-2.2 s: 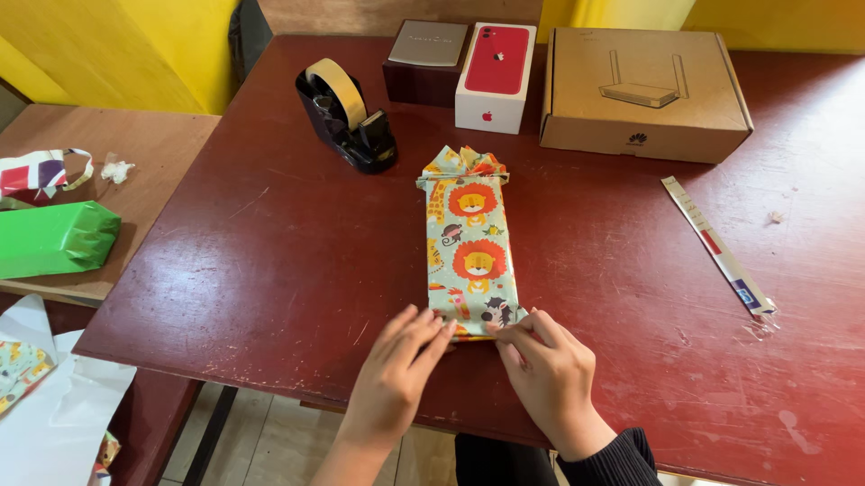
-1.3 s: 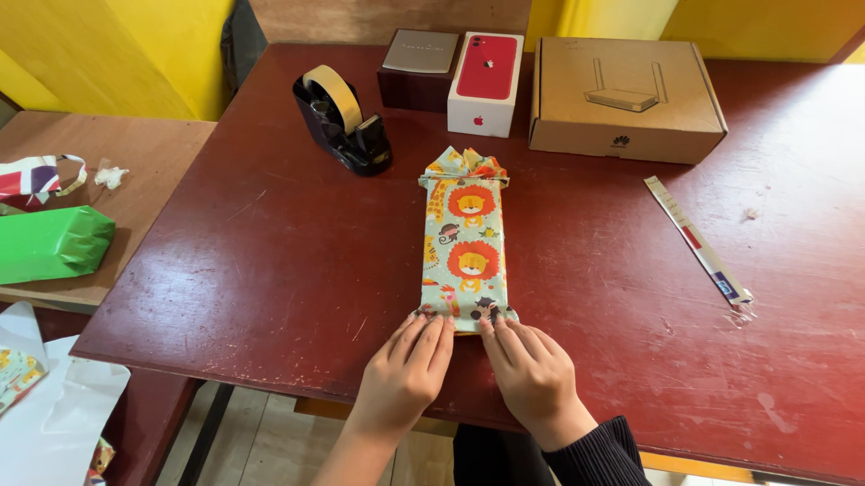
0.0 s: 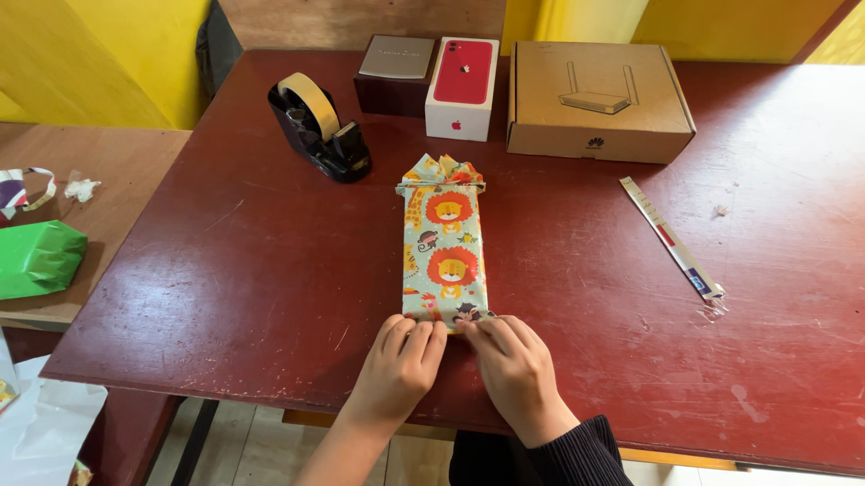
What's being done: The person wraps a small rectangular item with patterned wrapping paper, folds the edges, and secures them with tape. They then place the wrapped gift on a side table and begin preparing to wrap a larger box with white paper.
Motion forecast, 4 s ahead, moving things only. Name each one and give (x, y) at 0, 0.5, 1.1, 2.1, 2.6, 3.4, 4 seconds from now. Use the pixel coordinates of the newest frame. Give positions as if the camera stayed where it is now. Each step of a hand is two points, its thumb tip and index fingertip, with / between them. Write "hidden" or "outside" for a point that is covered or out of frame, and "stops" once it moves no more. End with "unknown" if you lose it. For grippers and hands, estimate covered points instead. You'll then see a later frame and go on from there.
gift in lion-print wrapping paper: (443, 248) (445, 247) (450, 244) (453, 235) (447, 245) (430, 260) (402, 270)
left hand: (430, 334)/(439, 320) (421, 333)/(423, 314) (410, 335)/(415, 318) (420, 311)/(402, 314) (410, 316)/(401, 317) (367, 402)/(378, 382) (348, 362)/(305, 327)
right hand: (478, 339)/(463, 318) (476, 326)/(487, 316) (467, 338)/(458, 310) (464, 335)/(461, 317) (483, 313)/(502, 326) (487, 308)/(481, 289) (395, 282)/(397, 238)

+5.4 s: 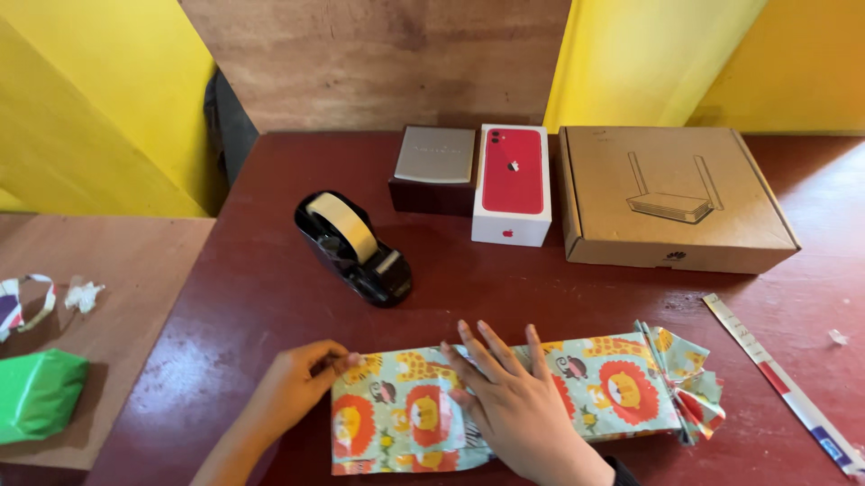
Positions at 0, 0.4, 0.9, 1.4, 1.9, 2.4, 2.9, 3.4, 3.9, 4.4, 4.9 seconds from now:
gift in lion-print wrapping paper: (554, 396) (539, 399) (531, 411) (503, 406) (505, 400) (517, 397) (508, 395) (487, 409) (507, 403) (522, 393) (523, 396)
left hand: (357, 358)/(349, 360) (363, 345)/(364, 347) (366, 354)/(368, 351) (343, 373)/(341, 354) (344, 379)/(384, 376) (409, 374)/(416, 365) (405, 406)/(421, 387) (369, 438)/(375, 424) (403, 435)/(412, 386) (441, 464)/(445, 430) (414, 478)/(435, 445)
right hand: (456, 391)/(450, 341) (440, 388)/(457, 337) (405, 405)/(423, 355) (385, 433)/(419, 366) (379, 442)/(394, 411) (455, 422)/(497, 401) (510, 429)/(530, 394) outside/(422, 442) (433, 463)/(439, 449) (449, 485)/(474, 450) outside/(479, 476)

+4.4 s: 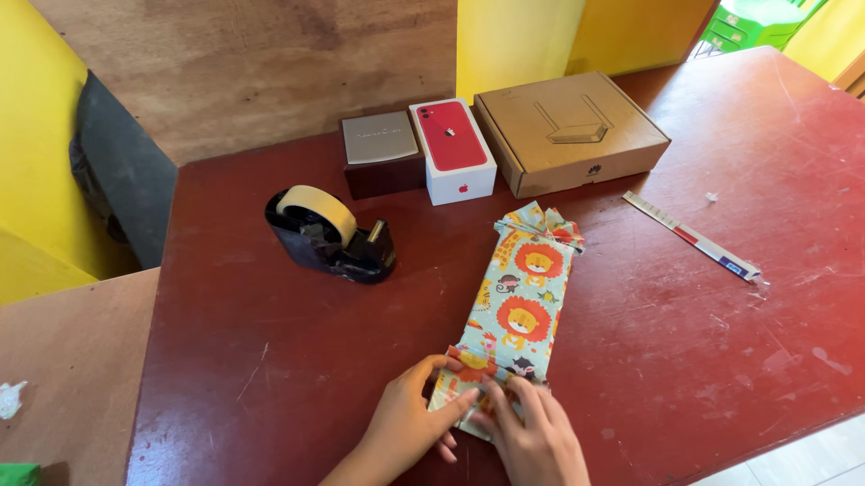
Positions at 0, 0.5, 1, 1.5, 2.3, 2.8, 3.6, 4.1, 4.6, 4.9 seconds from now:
gift in lion-print wrapping paper: (512, 315) (515, 314) (458, 334) (425, 395) (326, 399) (321, 388) (323, 391) stops
left hand: (472, 394)/(461, 373) (453, 419)/(461, 382) (429, 454)/(440, 437) outside outside outside outside outside outside outside
right hand: (480, 423)/(491, 380) (517, 424)/(504, 395) (508, 436)/(486, 415) outside (403, 480)/(380, 472) (394, 455)/(391, 431) (390, 445)/(408, 412) (387, 453)/(402, 403) (398, 484)/(382, 469) outside/(379, 460)

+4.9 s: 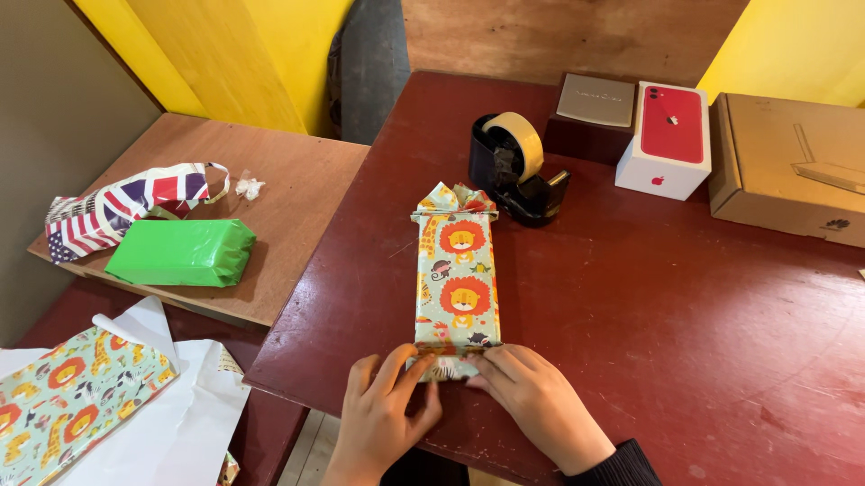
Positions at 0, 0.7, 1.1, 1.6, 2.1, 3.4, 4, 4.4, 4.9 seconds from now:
gift in lion-print wrapping paper: (457, 286) (458, 279) (459, 277) (455, 279) (458, 282) (456, 285) (453, 297) (456, 300) (453, 307)
left hand: (428, 386)/(426, 357) (415, 346)/(403, 347) (411, 343)/(389, 315) (407, 342)/(402, 334) (442, 386)/(424, 335) (446, 408)/(425, 369) (442, 436)/(430, 400) (421, 402)/(393, 348) (390, 423)/(412, 410)
right hand: (473, 385)/(475, 358) (481, 365)/(491, 347) (486, 346)/(510, 319) (479, 350)/(498, 335) (464, 392)/(478, 357) (463, 392)/(475, 362) (482, 367)/(475, 353) (486, 377)/(484, 366) (476, 440)/(477, 404)

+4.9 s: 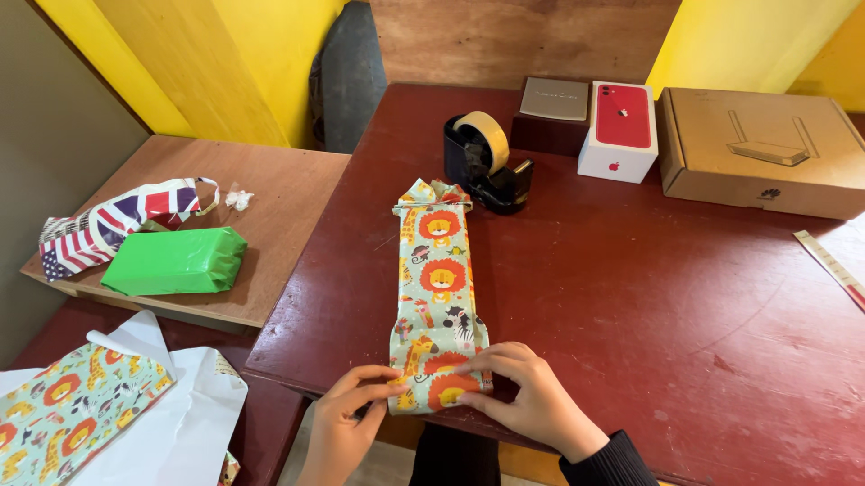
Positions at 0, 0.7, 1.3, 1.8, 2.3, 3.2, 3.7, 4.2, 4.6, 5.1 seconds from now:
gift in lion-print wrapping paper: (437, 283) (436, 286) (435, 303) (432, 287) (428, 274) (429, 304) (430, 294) stops
left hand: (385, 396)/(404, 381) (398, 415)/(404, 396) (354, 406)/(386, 378) (405, 362)/(388, 349) (398, 339)/(386, 329) (397, 420)/(395, 399) (408, 382)/(366, 352) (415, 387)/(368, 345) (424, 393)/(399, 396) (413, 404)/(411, 378)
right hand: (464, 401)/(463, 368) (473, 408)/(474, 380) (495, 408)/(472, 383) (482, 319)/(470, 293) (449, 337)/(469, 271) (486, 402)/(483, 380) (474, 365)/(482, 350) (436, 417)/(452, 382) (429, 418)/(460, 374) (458, 383)/(465, 373)

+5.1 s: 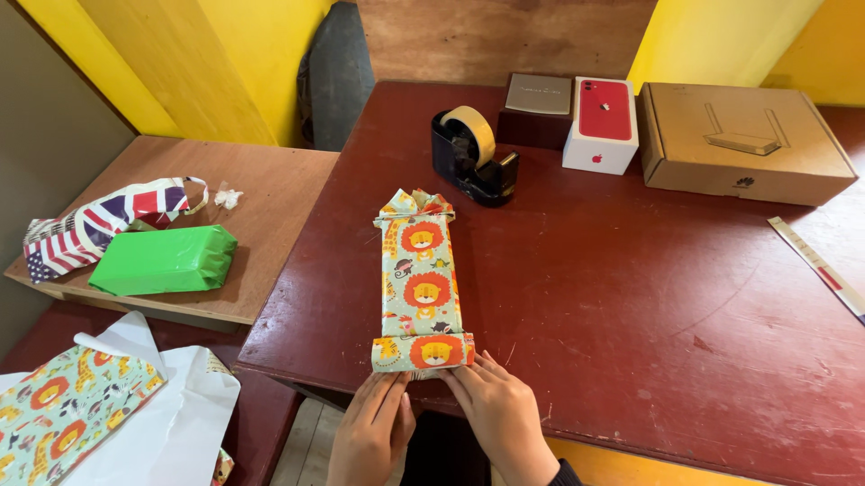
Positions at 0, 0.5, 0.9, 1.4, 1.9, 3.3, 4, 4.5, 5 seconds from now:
left hand: (404, 398)/(402, 371) (412, 375)/(396, 373) (421, 368)/(389, 345) (386, 377)/(368, 337) (388, 377)/(360, 327) (421, 407)/(422, 363) (387, 383)/(397, 359) (391, 392)/(388, 364) (379, 376)/(395, 351)
right hand: (449, 375)/(455, 365) (456, 372)/(473, 350) (448, 377)/(474, 337) (475, 370)/(497, 348) (473, 367)/(450, 325) (434, 405)/(449, 348) (451, 395)/(448, 359) (465, 384)/(451, 353) (464, 373)/(460, 350)

